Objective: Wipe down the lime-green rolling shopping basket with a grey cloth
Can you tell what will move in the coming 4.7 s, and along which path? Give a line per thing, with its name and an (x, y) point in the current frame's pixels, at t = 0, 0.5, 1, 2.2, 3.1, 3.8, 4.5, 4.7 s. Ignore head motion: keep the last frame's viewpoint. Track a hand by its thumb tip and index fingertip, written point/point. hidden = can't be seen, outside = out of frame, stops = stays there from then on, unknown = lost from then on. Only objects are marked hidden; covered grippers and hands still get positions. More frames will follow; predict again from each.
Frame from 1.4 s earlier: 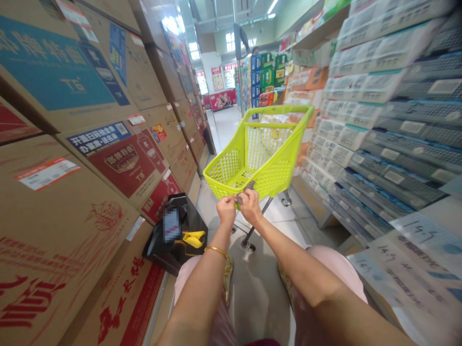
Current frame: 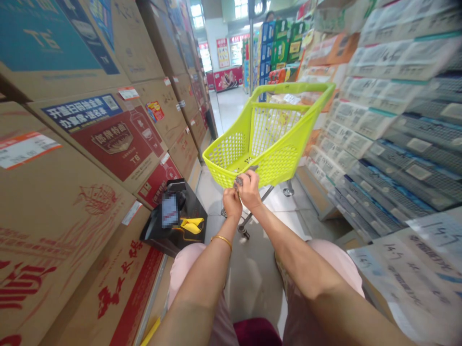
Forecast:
grey cloth: (242, 179) (245, 191) (242, 182) (243, 191) (242, 186) (248, 168) (233, 184) (227, 185)
left hand: (236, 192)/(241, 197) (237, 190)/(242, 194) (235, 191)/(240, 197) (234, 188)/(238, 191) (229, 186)/(234, 189) (240, 169)/(241, 175) (223, 174)/(221, 183) (218, 176)/(215, 185)
right hand: (237, 181)/(236, 177) (241, 194)/(242, 192) (237, 183)/(238, 179) (239, 193)/(238, 191) (238, 186)/(239, 184) (243, 170)/(244, 168) (228, 189)/(228, 185) (223, 190)/(223, 185)

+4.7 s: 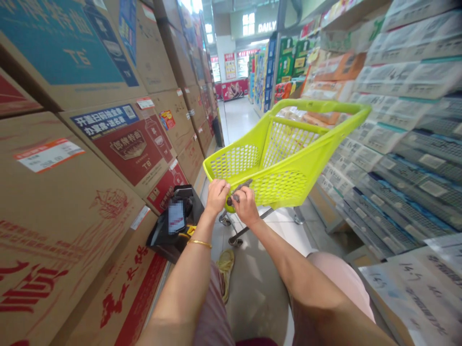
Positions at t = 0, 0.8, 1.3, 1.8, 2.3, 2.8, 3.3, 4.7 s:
lime-green rolling shopping basket: (274, 158) (291, 169) (297, 168) (297, 166) (297, 168) (295, 166) (292, 165) (297, 164)
grey cloth: (237, 193) (239, 182) (241, 190) (241, 181) (243, 190) (243, 190) (240, 188) (242, 200)
left hand: (228, 184)/(225, 193) (228, 190)/(234, 192) (229, 185)/(233, 187) (229, 186)/(233, 184) (233, 195)/(232, 194) (232, 200)/(233, 197) stops
right hand: (232, 198)/(233, 193) (237, 195)/(233, 189) (237, 204)/(233, 202) (236, 192)/(231, 188) (240, 204)/(235, 200) (244, 203)/(236, 198) (236, 197)/(233, 188) (240, 210)/(238, 210)

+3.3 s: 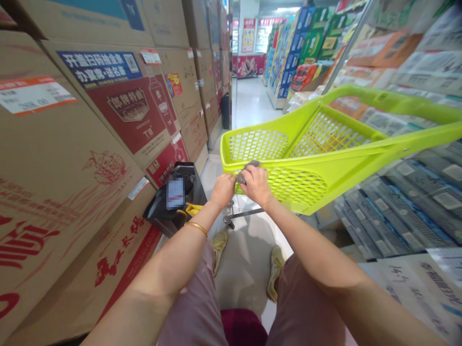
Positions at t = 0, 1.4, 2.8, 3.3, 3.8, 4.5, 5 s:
lime-green rolling shopping basket: (308, 155) (313, 155) stops
grey cloth: (246, 172) (245, 185) (249, 172) (247, 185) (249, 177) (247, 177) (244, 189)
left hand: (232, 180)/(236, 182) (236, 180)/(237, 181) (238, 180)/(242, 181) (239, 181)/(241, 181) (240, 186)/(242, 186) (235, 188)/(239, 189) (236, 188)/(240, 189)
right hand: (241, 181)/(239, 172) (242, 195)/(239, 194) (251, 174)/(245, 169) (243, 196)/(241, 194) (252, 179)/(245, 173) (246, 182)/(240, 180) (243, 199)/(240, 198)

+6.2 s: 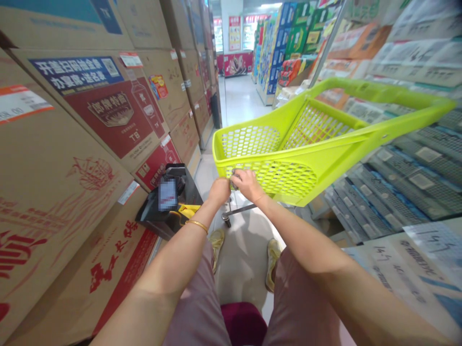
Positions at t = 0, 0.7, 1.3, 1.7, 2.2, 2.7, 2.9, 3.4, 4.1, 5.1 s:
grey cloth: (234, 179) (234, 183) (245, 162) (242, 163) (238, 173) (241, 163) (240, 171) (243, 164) (240, 176) (240, 177)
left hand: (226, 185)/(230, 185) (227, 185)/(229, 187) (235, 171)/(237, 169) stops
right hand: (235, 180)/(230, 178) (234, 191)/(231, 191) (245, 163)/(238, 161) (242, 170)/(234, 168) (240, 178)/(233, 176) (241, 170)/(233, 168) (239, 179)/(232, 177) (245, 166)/(237, 161) (241, 183)/(234, 183) (240, 183)/(234, 183)

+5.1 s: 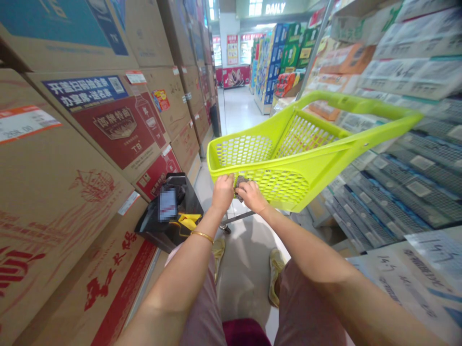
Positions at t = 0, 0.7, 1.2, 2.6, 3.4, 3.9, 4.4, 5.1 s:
grey cloth: (240, 185) (242, 177) (240, 179) (237, 185) (238, 180) (242, 170) (239, 180) (239, 171)
left hand: (232, 180)/(234, 177) (232, 191)/(233, 188) (231, 187)/(235, 187) stops
right hand: (240, 192)/(234, 191) (247, 182)/(237, 176) (241, 186)/(234, 185) (235, 193)/(233, 192) (237, 188)/(232, 187) (243, 170)/(236, 168) (238, 188)/(233, 186) (240, 175)/(233, 174)

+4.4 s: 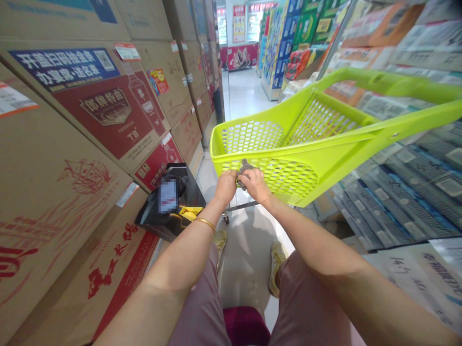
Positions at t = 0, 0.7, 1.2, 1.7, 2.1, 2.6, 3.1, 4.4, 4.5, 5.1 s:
grey cloth: (243, 172) (244, 163) (242, 180) (246, 166) (245, 170) (243, 175) (244, 184) (242, 171) (242, 176) (242, 167)
left hand: (233, 176)/(238, 178) (232, 179)/(238, 178) (235, 178)/(238, 177) (235, 179)/(237, 177) (237, 186)/(240, 184) (235, 183)/(239, 186) (236, 183)/(240, 182) (234, 183)/(238, 183) (234, 183)/(237, 184) (229, 183)/(235, 183)
right hand: (242, 181)/(236, 178) (245, 168)/(237, 166) (242, 188)/(236, 188) (252, 169)/(242, 165) (250, 172)/(240, 169) (242, 184)/(238, 182) (245, 191)/(241, 189) (244, 175)/(237, 172) (242, 182)/(237, 180) (244, 170)/(237, 168)

